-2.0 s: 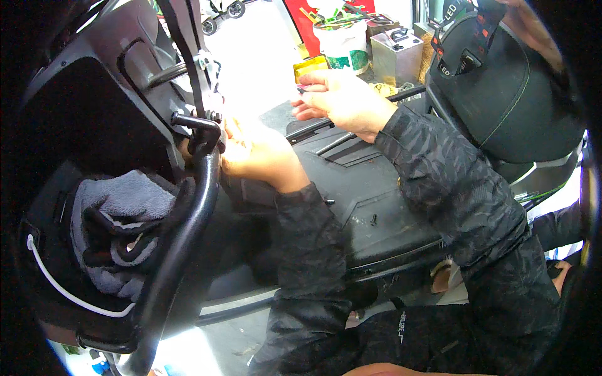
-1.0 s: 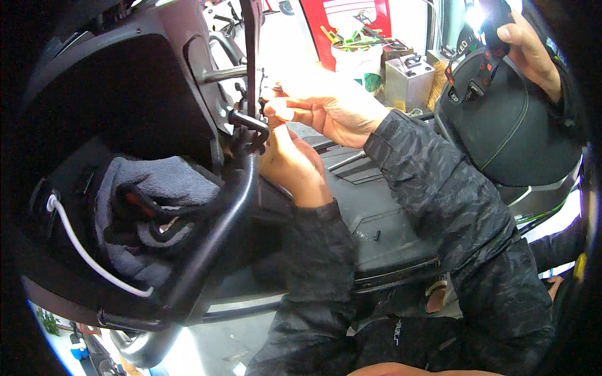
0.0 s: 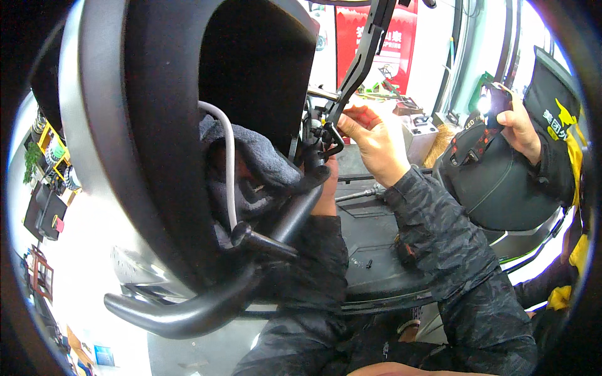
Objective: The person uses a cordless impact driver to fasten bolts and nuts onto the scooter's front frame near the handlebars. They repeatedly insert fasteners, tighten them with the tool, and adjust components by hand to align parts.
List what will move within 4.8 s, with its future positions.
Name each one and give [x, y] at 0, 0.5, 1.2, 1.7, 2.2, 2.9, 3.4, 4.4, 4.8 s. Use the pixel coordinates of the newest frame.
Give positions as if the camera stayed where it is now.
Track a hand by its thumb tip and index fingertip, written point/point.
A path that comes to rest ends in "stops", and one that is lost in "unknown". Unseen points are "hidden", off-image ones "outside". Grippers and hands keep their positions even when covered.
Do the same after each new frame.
left hand: [322, 139]/[318, 130] [326, 147]/[320, 136] [298, 148]/[299, 138] unknown
right hand: [337, 120]/[337, 113] [336, 125]/[337, 114] [339, 123]/[334, 118] [342, 128]/[327, 105] [341, 125]/[322, 95] [342, 113]/[341, 101] [350, 116]/[335, 119] stops

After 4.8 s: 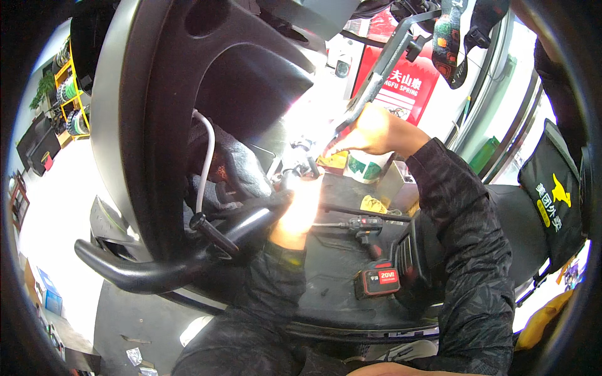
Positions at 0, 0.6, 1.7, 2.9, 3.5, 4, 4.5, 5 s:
left hand: [280, 174]/[288, 159] [339, 220]/[340, 209] [320, 150]/[312, 148] [301, 164]/[308, 135] [301, 156]/[306, 136] [317, 150]/[319, 127] [309, 158]/[311, 135] [306, 147]/[305, 121]
right hand: [345, 146]/[329, 150] [321, 156]/[313, 131] [298, 137]/[303, 123] [312, 146]/[311, 144] [309, 142]/[308, 145] [304, 152]/[300, 141] [305, 148]/[303, 136] [307, 143]/[299, 143]

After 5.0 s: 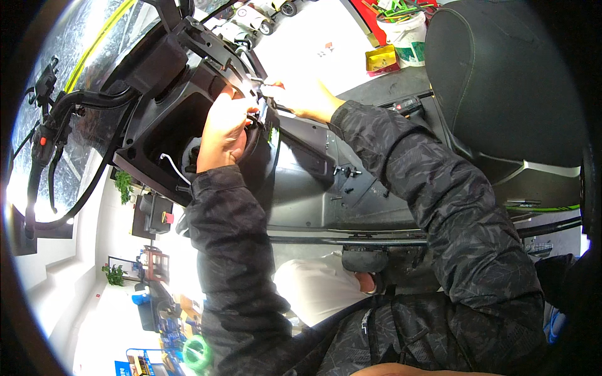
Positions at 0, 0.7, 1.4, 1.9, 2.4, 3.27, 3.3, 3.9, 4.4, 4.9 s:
left hand: [253, 103]/[250, 84] [256, 102]/[252, 88] [261, 98]/[258, 82] [263, 99]/[259, 84] [263, 98]/[261, 85] [266, 97]/[267, 81] [267, 97]/[268, 82] [271, 103]/[252, 80] [282, 94]/[262, 78] [278, 92]/[259, 75]
right hand: [268, 92]/[270, 94] [274, 100]/[267, 94] [279, 103]/[272, 95] [273, 101]/[274, 99] [275, 101]/[269, 93] [283, 97]/[277, 89] [283, 95]/[277, 89] [293, 91]/[286, 84] [294, 90]/[292, 81] [304, 90]/[306, 85]

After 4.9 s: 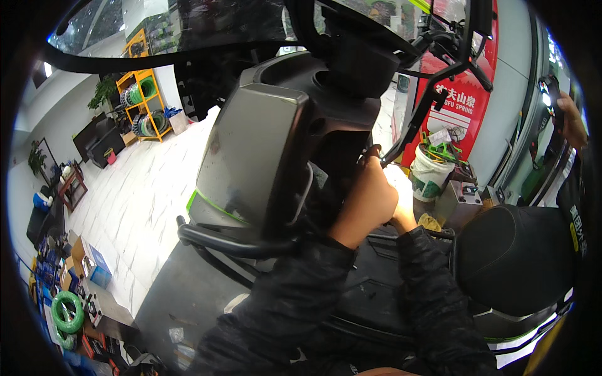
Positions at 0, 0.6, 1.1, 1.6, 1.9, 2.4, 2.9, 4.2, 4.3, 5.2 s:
left hand: [382, 178]/[374, 148] [376, 178]/[376, 154] [367, 181]/[376, 161] [368, 182]/[377, 161] [371, 179]/[377, 158] [370, 179]/[377, 159] [382, 179]/[387, 162] [377, 179]/[381, 162] [376, 179]/[379, 159] [374, 181]/[380, 164]
right hand: [374, 181]/[376, 176] [361, 179]/[359, 169] [367, 175]/[369, 164] [364, 169]/[358, 168] [363, 169]/[358, 173] [359, 173]/[359, 167] [364, 181]/[365, 168] [366, 165]/[362, 167] [363, 166]/[355, 171] [364, 161]/[354, 172]

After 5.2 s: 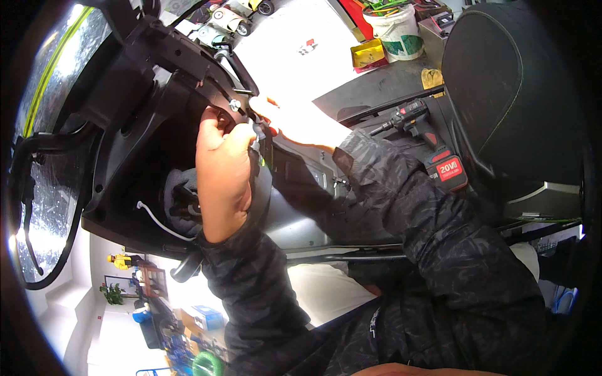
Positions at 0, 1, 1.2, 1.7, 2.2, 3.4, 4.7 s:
left hand: [248, 129]/[245, 105] [246, 132]/[239, 100] [245, 131]/[241, 100] [242, 126]/[231, 103] [282, 162]/[284, 148] [261, 127]/[267, 111] [259, 118]/[257, 115]
right hand: [250, 104]/[260, 116] [247, 103]/[253, 114] [248, 103]/[255, 107] [259, 125]/[265, 124] [262, 116]/[264, 96] [276, 104]/[244, 90] [268, 116]/[251, 104]

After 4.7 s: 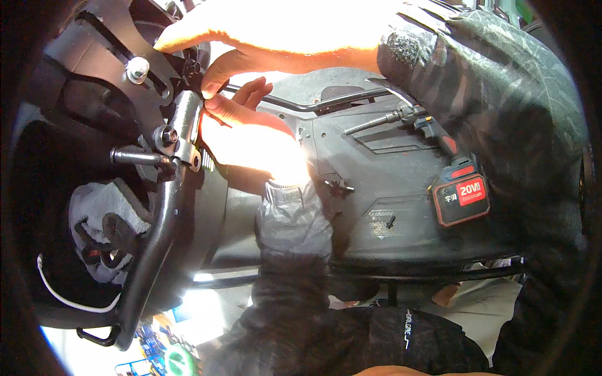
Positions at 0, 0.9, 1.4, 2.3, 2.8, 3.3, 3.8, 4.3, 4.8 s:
U-shaped metal clamp: hidden [249, 93] [240, 93] [224, 93] [222, 78] [320, 112] [304, 120] [317, 184] [322, 212]
left hand: [207, 89]/[209, 86] [227, 100]/[232, 97] [241, 112]/[248, 86] [212, 95]/[218, 80] [250, 94]/[264, 78] [295, 100]/[310, 82] [271, 119]/[285, 95] [314, 217]/[320, 210] [322, 218]/[318, 204]
right hand: [217, 87]/[191, 65] [223, 87]/[185, 67] [273, 47]/[235, 21] [430, 278]/[431, 261] [447, 307]/[455, 282] [447, 307]/[457, 284] [419, 299]/[421, 276] [440, 250]/[446, 224] [432, 144]/[445, 120]

